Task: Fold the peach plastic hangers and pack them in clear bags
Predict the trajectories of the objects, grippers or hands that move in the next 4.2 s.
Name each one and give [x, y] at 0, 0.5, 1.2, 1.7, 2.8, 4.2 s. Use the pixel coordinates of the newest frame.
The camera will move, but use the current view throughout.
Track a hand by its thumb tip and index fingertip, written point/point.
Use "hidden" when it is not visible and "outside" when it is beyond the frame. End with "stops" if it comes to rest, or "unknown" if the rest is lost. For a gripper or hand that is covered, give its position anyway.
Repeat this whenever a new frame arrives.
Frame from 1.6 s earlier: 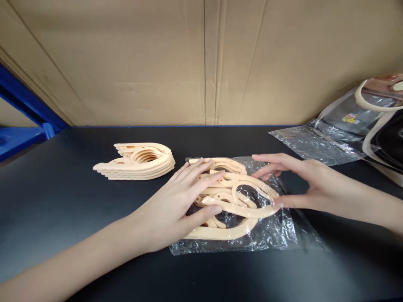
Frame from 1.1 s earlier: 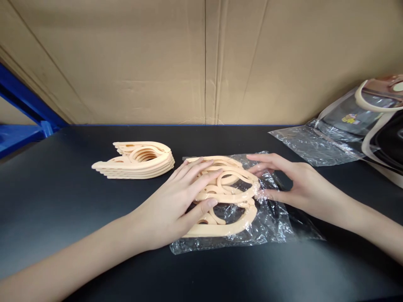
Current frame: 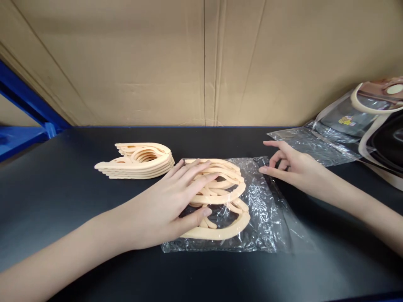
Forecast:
clear plastic bag of peach hangers: [230, 207] [237, 210] [224, 204] [219, 198] [213, 137] [219, 139]
peach folded hanger: [216, 185] [222, 182] [210, 174] [209, 170] [209, 127] [209, 132]
clear plastic bag: [313, 145] [313, 145] [313, 145] [313, 145] [292, 185] [223, 200]
left hand: [211, 210]/[225, 176] [246, 268]/[254, 213] [223, 224]/[239, 214] [239, 224]/[232, 213] [225, 157]/[231, 138] [204, 217]/[210, 172]
right hand: [261, 169]/[263, 145] [258, 157]/[252, 135] [228, 186]/[219, 165] [222, 177]/[211, 155] [270, 188]/[272, 179] [261, 217]/[238, 182]

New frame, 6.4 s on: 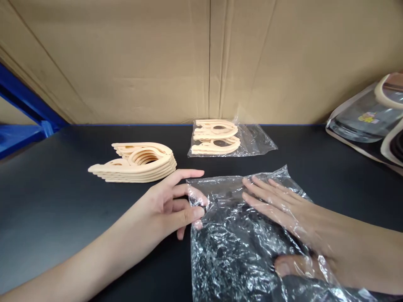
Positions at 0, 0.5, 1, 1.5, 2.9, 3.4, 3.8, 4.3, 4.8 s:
clear plastic bag: [252, 235] [251, 231] [252, 234] [254, 233] [260, 214] [263, 207] [261, 209] [256, 235] [254, 232]
left hand: [209, 204]/[204, 172] [211, 206]/[195, 166] [203, 191]/[206, 180] [196, 189]/[209, 175] [218, 220]/[203, 175] [216, 225]/[212, 183] [207, 221]/[215, 195] [212, 254]/[217, 188] [204, 270]/[211, 185]
right hand: [284, 270]/[250, 199] [274, 253]/[252, 192] [273, 256]/[248, 199] unknown

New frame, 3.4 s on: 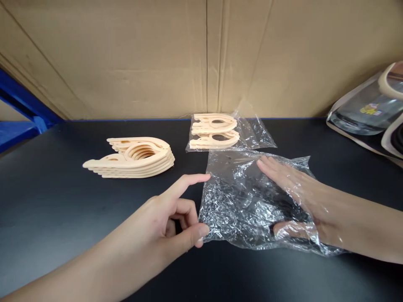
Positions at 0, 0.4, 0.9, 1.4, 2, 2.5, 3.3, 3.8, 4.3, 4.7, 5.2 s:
clear plastic bag: [261, 200] [258, 202] [254, 228] [252, 224] [242, 224] [241, 225] [247, 223] [247, 223] [241, 223] stops
peach folded hanger: [132, 151] [132, 151] [132, 151] [132, 151] [132, 151] [132, 153] [247, 232] [297, 164] [310, 190] [265, 189] [237, 186]
left hand: [213, 219]/[210, 177] [204, 214]/[212, 189] [210, 247]/[214, 182] [202, 262]/[209, 179] [168, 166]/[175, 124] [129, 155]/[133, 135] [226, 252]/[229, 193] [231, 252]/[200, 138] [206, 238]/[208, 167] [210, 238]/[210, 169] [209, 239]/[211, 169]

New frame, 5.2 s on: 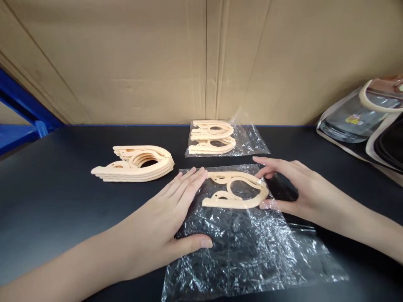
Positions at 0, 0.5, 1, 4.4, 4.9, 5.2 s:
peach folded hanger: [234, 190] [224, 187] [216, 192] stops
peach folded hanger: [135, 159] [135, 159] [135, 159] hidden [232, 237] [236, 243]
right hand: [263, 200]/[254, 161] [254, 188]/[250, 157] [255, 193]/[246, 164] [282, 193]/[270, 175] [256, 276]/[247, 224] [253, 285]/[251, 235]

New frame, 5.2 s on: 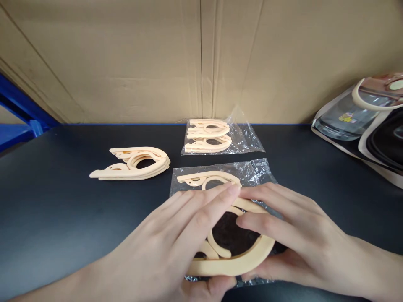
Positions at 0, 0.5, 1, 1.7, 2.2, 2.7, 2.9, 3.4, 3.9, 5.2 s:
peach folded hanger: [208, 181] [208, 181] [208, 181] [212, 188] stops
peach folded hanger: [227, 237] [240, 199] [248, 210] [286, 206] [262, 220] [238, 231] [228, 235] [216, 235] [212, 234] [210, 234]
left hand: [218, 259]/[238, 188] [209, 224]/[213, 172] [217, 232]/[220, 174] [195, 205]/[202, 179] [198, 265]/[214, 193] unknown
right hand: [243, 276]/[241, 229] [256, 229]/[260, 197] [257, 231]/[253, 160] [303, 214]/[272, 165] [287, 231]/[259, 175] unknown

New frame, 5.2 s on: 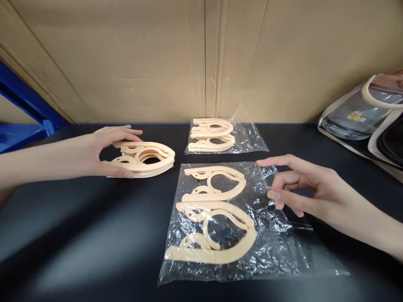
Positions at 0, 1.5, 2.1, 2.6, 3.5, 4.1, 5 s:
clear plastic bag: [236, 220] [235, 220] [245, 224] [245, 228] [249, 227] [240, 217] [231, 210]
peach folded hanger: [214, 184] [215, 183] [220, 187] [221, 189] [225, 192] [219, 184] [212, 179]
peach folded hanger: [140, 156] [293, 188] [257, 183] [240, 190] [229, 188] [220, 179] [212, 175]
left hand: [143, 163]/[140, 139] [199, 194]/[206, 178] [207, 200]/[213, 176] [209, 198]/[215, 175] [216, 206]/[216, 171] [198, 194]/[212, 170] [183, 185]/[203, 163]
right hand: [268, 190]/[256, 166] [303, 203]/[278, 162] [265, 205]/[254, 153] [265, 207]/[249, 156] [257, 200]/[247, 158] [265, 188]/[271, 166] [260, 192]/[249, 158]

